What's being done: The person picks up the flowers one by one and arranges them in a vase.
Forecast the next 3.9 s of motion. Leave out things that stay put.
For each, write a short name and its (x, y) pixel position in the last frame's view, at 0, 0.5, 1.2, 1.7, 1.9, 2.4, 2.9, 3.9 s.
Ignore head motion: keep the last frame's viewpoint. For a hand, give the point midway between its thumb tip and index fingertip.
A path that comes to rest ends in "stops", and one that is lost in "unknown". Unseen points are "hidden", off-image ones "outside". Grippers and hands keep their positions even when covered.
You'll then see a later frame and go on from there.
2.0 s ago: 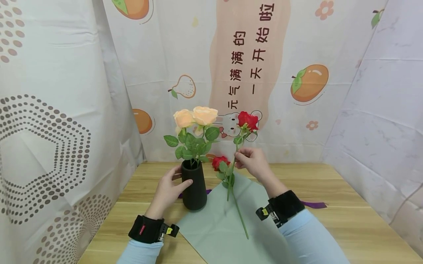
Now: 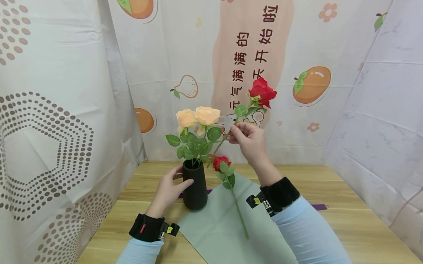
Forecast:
red rose with leafy stem: (240, 117) (240, 116) (229, 126) (225, 133) (222, 135) (218, 140) (213, 147) (214, 153)
right hand: (235, 128) (232, 126) (221, 138) (217, 145) (216, 148) (211, 154) (206, 161) (205, 162)

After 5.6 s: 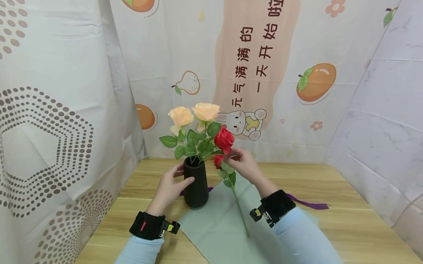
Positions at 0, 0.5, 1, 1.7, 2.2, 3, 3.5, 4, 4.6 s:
red rose with leafy stem: (233, 188) (233, 188) (233, 188) (232, 186) (232, 187) (234, 186) (239, 182) (242, 177) (246, 167)
right hand: (228, 158) (231, 164) (234, 175) (238, 188) (237, 187) (238, 191) (243, 188) (246, 179) (249, 171)

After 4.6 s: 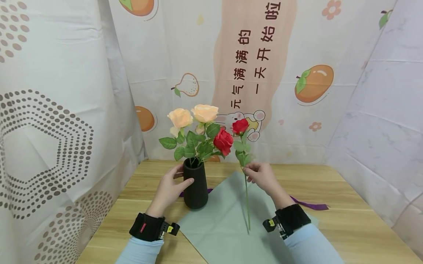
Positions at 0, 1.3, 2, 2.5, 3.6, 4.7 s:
red rose with leafy stem: (245, 167) (233, 155) (218, 142) (211, 132) (202, 108) (205, 101)
right hand: (248, 171) (236, 163) (222, 152) (213, 142) (204, 119) (205, 112)

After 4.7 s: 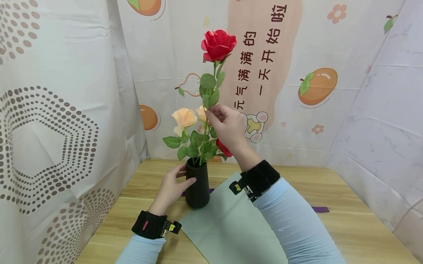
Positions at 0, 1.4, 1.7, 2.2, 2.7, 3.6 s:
red rose with leafy stem: (210, 101) (186, 135) (182, 144) (183, 150) stops
right hand: (210, 112) (193, 150) (190, 157) (191, 164) (192, 167) (195, 165)

